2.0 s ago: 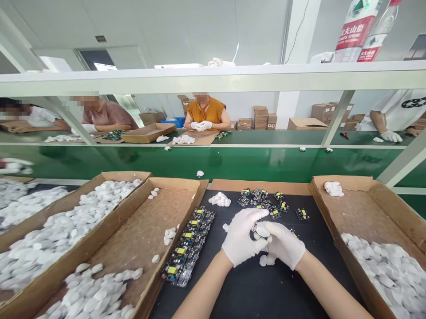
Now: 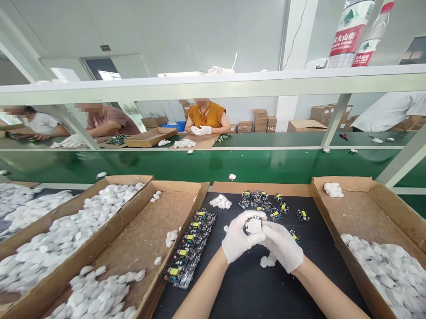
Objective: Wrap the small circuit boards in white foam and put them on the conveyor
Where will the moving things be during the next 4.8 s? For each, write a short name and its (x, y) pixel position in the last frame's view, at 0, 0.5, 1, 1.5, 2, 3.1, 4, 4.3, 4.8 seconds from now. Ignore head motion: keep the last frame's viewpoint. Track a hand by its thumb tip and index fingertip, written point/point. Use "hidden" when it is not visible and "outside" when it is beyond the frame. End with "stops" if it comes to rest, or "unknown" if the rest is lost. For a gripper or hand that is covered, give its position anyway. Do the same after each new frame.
small black circuit board with white foam: (253, 226) (253, 228) (258, 231) (255, 232) (272, 185) (316, 177) stops
left hand: (265, 235)/(264, 218) (266, 238)/(268, 216) (263, 236)/(269, 221) (267, 237)/(270, 221) (245, 214)/(243, 209) unknown
right hand: (260, 226)/(250, 229) (259, 228)/(250, 230) (255, 229)/(254, 237) (261, 224)/(253, 229) (270, 185)/(273, 185) (283, 192)/(281, 190) (279, 217)/(280, 214) (274, 223)/(274, 216) (270, 237)/(262, 227)

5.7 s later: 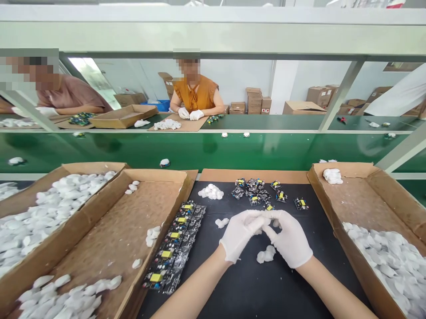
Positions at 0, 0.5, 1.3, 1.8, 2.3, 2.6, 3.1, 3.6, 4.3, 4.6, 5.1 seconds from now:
small black and yellow circuit board: (268, 206) (268, 206) (270, 208) (264, 219) (258, 216) (259, 221) (266, 218) (265, 223) (266, 235) (269, 238) (268, 238)
white foam piece: (265, 222) (265, 221) (271, 220) (274, 219) hidden hidden hidden (272, 226) (272, 240) stops
left hand: (268, 218)/(266, 217) (267, 221)/(264, 219) (253, 211)/(254, 208) (268, 228)/(270, 208) (252, 207)/(259, 204) (259, 210)/(264, 206) (265, 220)/(269, 208) (261, 222)/(265, 206) (281, 259)/(276, 222) (278, 252)/(277, 225) (277, 251)/(278, 225)
right hand: (267, 226)/(262, 220) (263, 226)/(261, 216) (269, 215)/(269, 199) (265, 222)/(260, 215) (273, 219)/(269, 211) (269, 222)/(263, 215) (266, 227)/(258, 208) (274, 224)/(268, 233) (272, 244)/(261, 240) (279, 235)/(271, 248) (275, 234)/(269, 245)

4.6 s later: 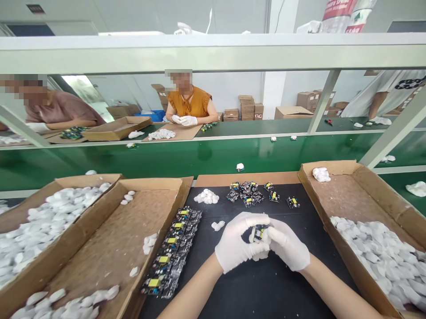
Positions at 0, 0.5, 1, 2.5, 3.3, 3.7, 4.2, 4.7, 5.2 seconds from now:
white foam piece: (266, 236) (265, 236) (266, 236) (264, 236) (264, 234) (265, 234) (263, 233) (259, 237) (253, 232)
right hand: (268, 229)/(262, 242) (265, 228)/(261, 240) (262, 236)/(256, 237) (265, 231)/(252, 230) (262, 228)/(252, 237) (260, 237)/(253, 237) (256, 237)/(256, 236) (268, 236)/(253, 241) (266, 225)/(257, 238)

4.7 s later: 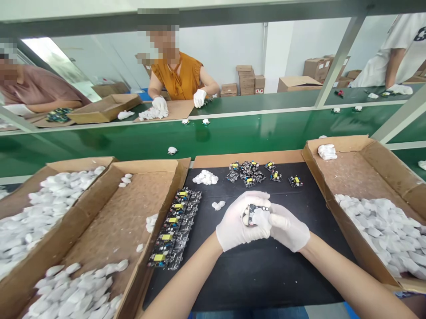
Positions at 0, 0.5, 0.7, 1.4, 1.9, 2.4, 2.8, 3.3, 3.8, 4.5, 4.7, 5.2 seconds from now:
white foam piece: (260, 217) (253, 212) (257, 214) (258, 214) (257, 212) (260, 217) (261, 218) (257, 212) (259, 212) (256, 212) stops
right hand: (269, 216)/(253, 220) (268, 205)/(258, 217) (263, 211)/(261, 222) (265, 208)/(257, 226) (259, 208)/(252, 223) unknown

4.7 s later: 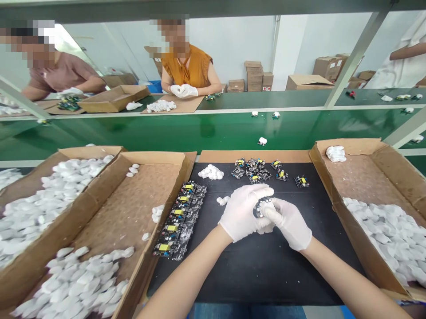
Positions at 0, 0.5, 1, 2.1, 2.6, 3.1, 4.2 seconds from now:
small black and yellow circuit board: (264, 207) (266, 210) (264, 210) (247, 210) (257, 141) hidden (276, 149)
white foam piece: (266, 208) (267, 211) (266, 211) (248, 210) (256, 140) hidden (275, 147)
clump of white foam pieces: hidden hidden hidden (265, 227) (265, 227) (265, 227) (269, 204)
left hand: (270, 211)/(274, 195) (274, 217)/(275, 198) (275, 216)/(275, 199) (270, 209)/(271, 189) (249, 192)/(243, 178) (248, 192)/(243, 181) (267, 204)/(270, 200)
right hand: (262, 205)/(262, 215) (266, 205)/(266, 216) (266, 207)/(264, 219) (262, 206)/(258, 209) (257, 140)/(259, 142) unknown

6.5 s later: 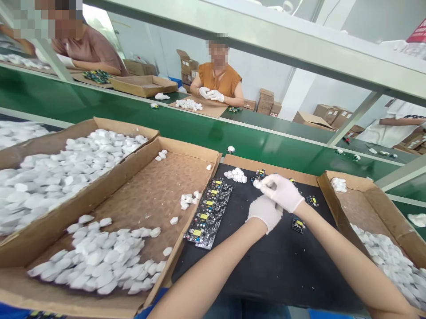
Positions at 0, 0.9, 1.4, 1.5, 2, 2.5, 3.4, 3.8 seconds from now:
small black and yellow circuit board: (299, 225) (299, 225) (304, 230) (299, 234) (294, 221) (287, 210) (288, 210) (290, 214)
clump of white foam pieces: (258, 183) (309, 194) (312, 194) (311, 194) (308, 200) (296, 209) (297, 212) (298, 215)
right hand: (261, 188)/(262, 190) (313, 192)/(316, 196) (315, 194)/(310, 189) (316, 194)/(307, 184) (310, 200)/(302, 194) (295, 208)/(288, 196) (309, 212)/(297, 214) (290, 216)/(293, 218)

